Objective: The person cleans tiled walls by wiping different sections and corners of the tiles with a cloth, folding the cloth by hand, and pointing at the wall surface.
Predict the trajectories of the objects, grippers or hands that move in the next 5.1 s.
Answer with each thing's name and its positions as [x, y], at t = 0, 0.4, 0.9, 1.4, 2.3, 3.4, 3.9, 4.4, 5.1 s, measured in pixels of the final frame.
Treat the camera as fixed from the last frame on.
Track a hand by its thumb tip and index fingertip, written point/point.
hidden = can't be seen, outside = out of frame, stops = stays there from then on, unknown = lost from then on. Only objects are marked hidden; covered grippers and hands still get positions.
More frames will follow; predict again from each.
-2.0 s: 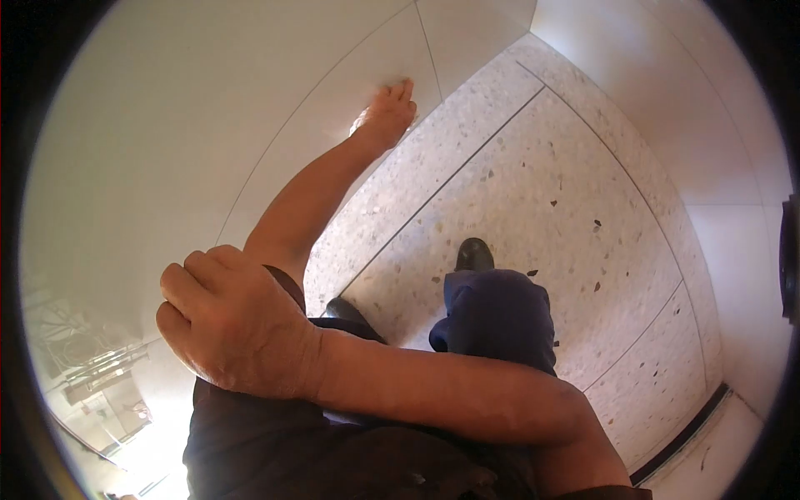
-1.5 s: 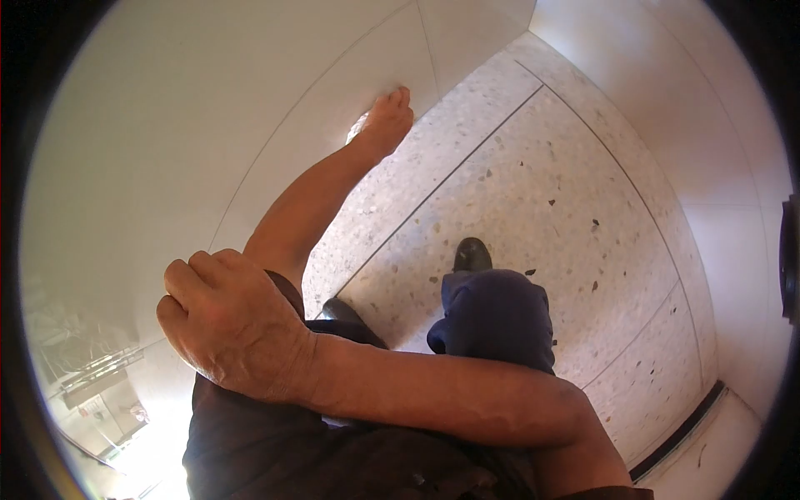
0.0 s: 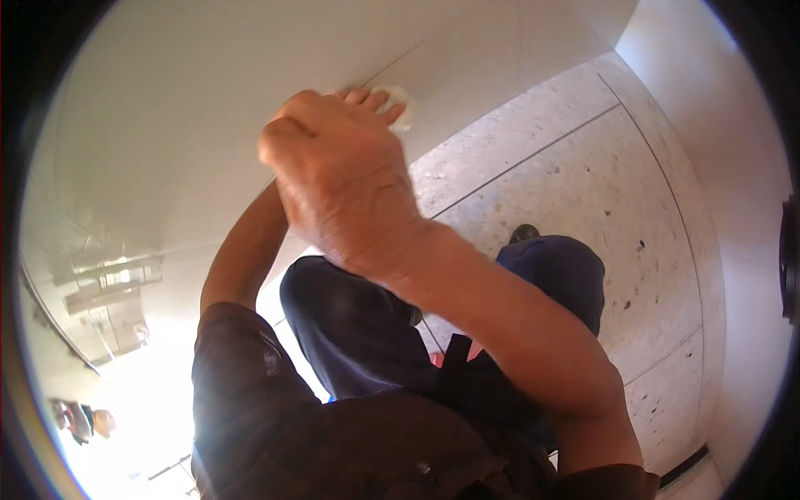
white cloth: [392, 106] [233, 249] [305, 184] [436, 101] [228, 268] hidden hidden [81, 149] hidden
left hand: [373, 130]/[398, 104] [240, 253]/[227, 239] [302, 181]/[311, 172] [427, 97]/[445, 93] [214, 276]/[217, 258] [431, 172]/[421, 135] [405, 208]/[393, 176] [384, 196]/[375, 174] [382, 217]/[377, 189]
right hand: [292, 157]/[282, 158] [303, 93]/[283, 91] [356, 38]/[342, 33] [361, 73]/[351, 64] [279, 142]/[280, 137] unknown

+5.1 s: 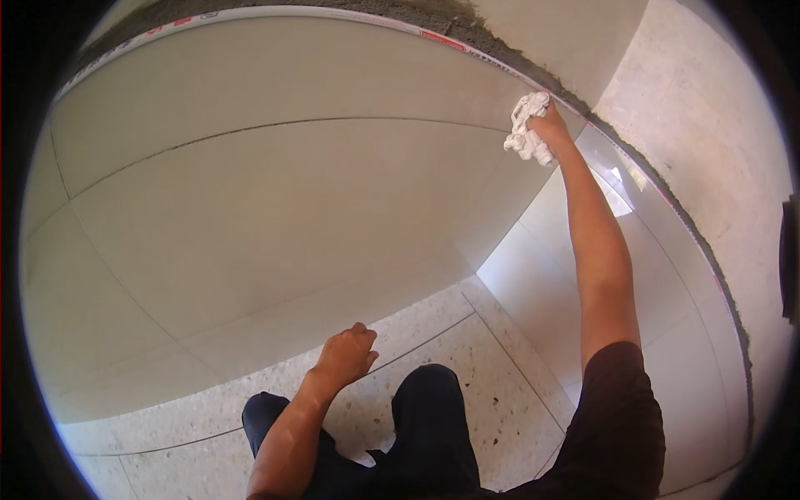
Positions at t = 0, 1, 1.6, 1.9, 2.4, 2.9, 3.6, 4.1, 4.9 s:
white cloth: [528, 127] [524, 139] [523, 139] [523, 141] [524, 139] [526, 136] [525, 137] [524, 139] [556, 111]
left hand: [375, 355]/[371, 339] [377, 361]/[370, 348] [376, 369]/[369, 356] [376, 370]/[370, 358] [376, 373]/[371, 360] stops
right hand: [530, 122]/[541, 96] [527, 126]/[549, 94] [528, 127]/[550, 94] [526, 128]/[546, 93] [527, 127]/[544, 93] [529, 126]/[533, 105] [529, 119]/[544, 88] [527, 121]/[540, 94] [571, 97]/[556, 88]

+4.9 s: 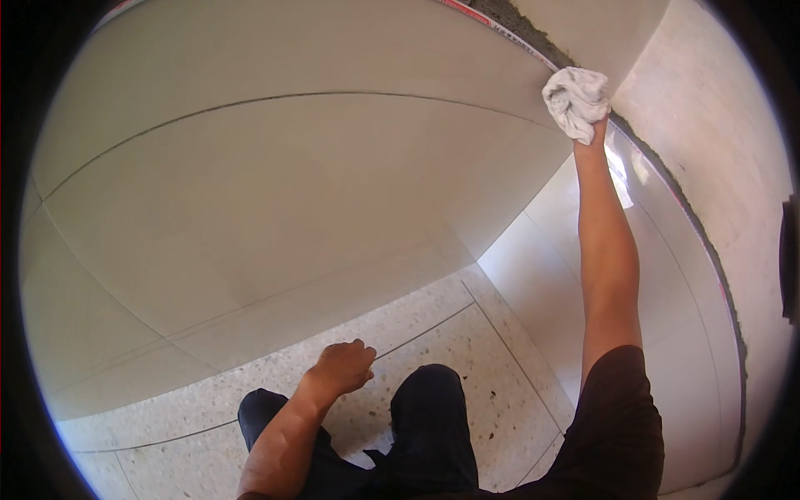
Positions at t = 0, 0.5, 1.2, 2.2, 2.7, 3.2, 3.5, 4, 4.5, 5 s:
white cloth: [576, 101] [575, 103] [472, 126] [469, 170] [463, 166] [449, 159] [469, 103] [72, 178] hidden hidden
left hand: [371, 374]/[363, 362] [370, 374]/[362, 361] [375, 376]/[368, 363] [372, 370]/[365, 358] [387, 366]/[378, 355] [390, 364]/[382, 350] [384, 361]/[377, 353] [364, 358]/[364, 354] [351, 363]/[350, 358] [352, 359]/[349, 349]
right hand: [593, 88]/[577, 76] [599, 89]/[585, 78] [477, 113]/[505, 99] [474, 150]/[506, 110] [468, 147]/[490, 97] [455, 142]/[477, 87] [489, 81]/[510, 53] unknown

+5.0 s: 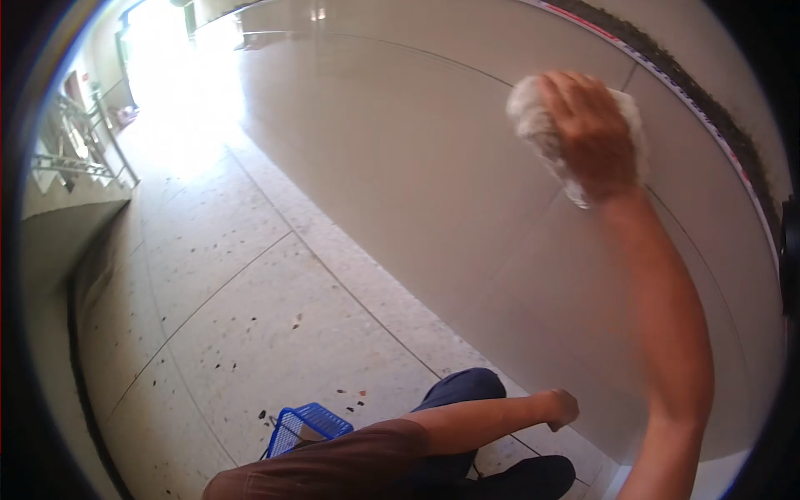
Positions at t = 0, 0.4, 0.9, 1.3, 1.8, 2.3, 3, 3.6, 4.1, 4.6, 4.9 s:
white cloth: [556, 129] [698, 254] [744, 393] [629, 434] [618, 455] [606, 423] [624, 472] [630, 476] [622, 489] outside outside
pink plastic stool: hidden hidden hidden hidden hidden [391, 492] outside outside [437, 493] outside hidden
left hand: [549, 426]/[554, 420] [541, 430]/[549, 423] [552, 452]/[559, 442] [632, 434]/[627, 438] [619, 445]/[627, 439] [604, 408]/[601, 401] [629, 465]/[632, 457] [629, 472]/[632, 461] [626, 488]/[627, 476] outside/[628, 493] outside/[639, 499]
right hand: [559, 113]/[546, 78] [699, 239]/[720, 214] [754, 385]/[761, 391] [624, 439]/[638, 430] outside outside outside outside outside outside outside

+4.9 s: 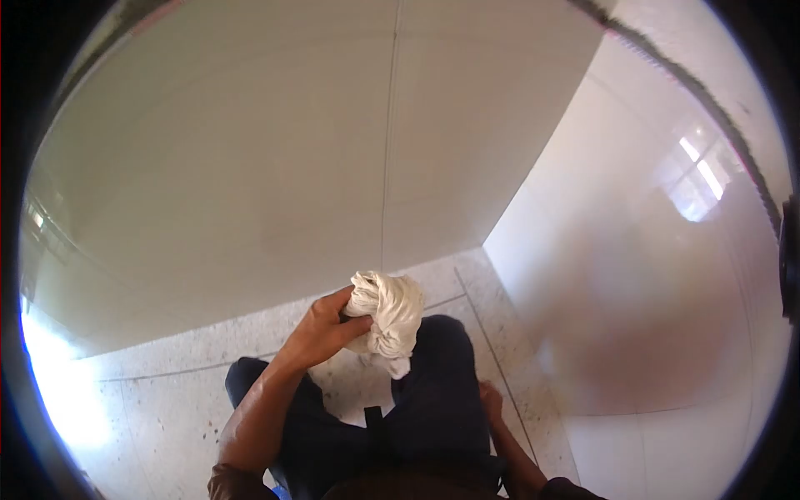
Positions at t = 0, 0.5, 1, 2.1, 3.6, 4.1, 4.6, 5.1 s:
white cloth: [388, 316] [362, 217] [476, 15] [544, 125] [536, 76] [501, 106] [505, 96] [494, 106]
left hand: [369, 322]/[369, 299] [341, 283]/[353, 246] [400, 269]/[408, 271] [390, 335]/[395, 330] [377, 350]/[380, 339] [400, 333]/[400, 319] [387, 330]/[386, 316] [389, 331]/[388, 318]
right hand: [474, 386]/[474, 387] [397, 237]/[397, 184] [485, 27]/outside [540, 125]/[555, 116] [531, 69]/[538, 63] [497, 100]/[532, 59] [497, 89]/[522, 58] [489, 103]/[527, 66]

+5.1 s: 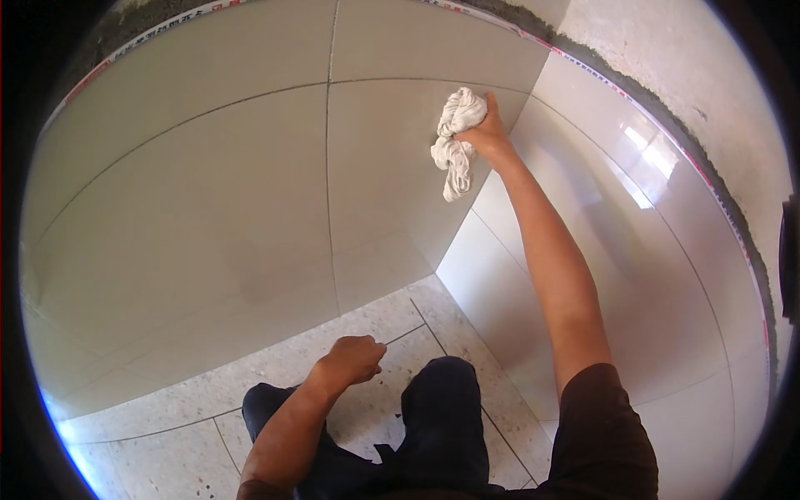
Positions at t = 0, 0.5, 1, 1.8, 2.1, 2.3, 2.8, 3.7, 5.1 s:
white cloth: [458, 137] [464, 130] [465, 111] [388, 236] [389, 108] [452, 97] [461, 119] [464, 169] [404, 227]
left hand: [378, 370]/[374, 357] [373, 372]/[370, 357] [375, 373]/[372, 361] [381, 263]/[408, 220] [405, 129]/[432, 114] [473, 120]/[488, 104] [450, 119]/[502, 106] [468, 165]/[502, 139] [403, 247]/[436, 231]
right hand: [454, 136]/[488, 96] [458, 126]/[485, 88] [455, 107]/[460, 88] [403, 268]/[388, 230] [375, 301]/[370, 290] [386, 292]/[378, 287] [377, 316]/[373, 307] [382, 371]/[381, 368] [373, 357]/[370, 356]

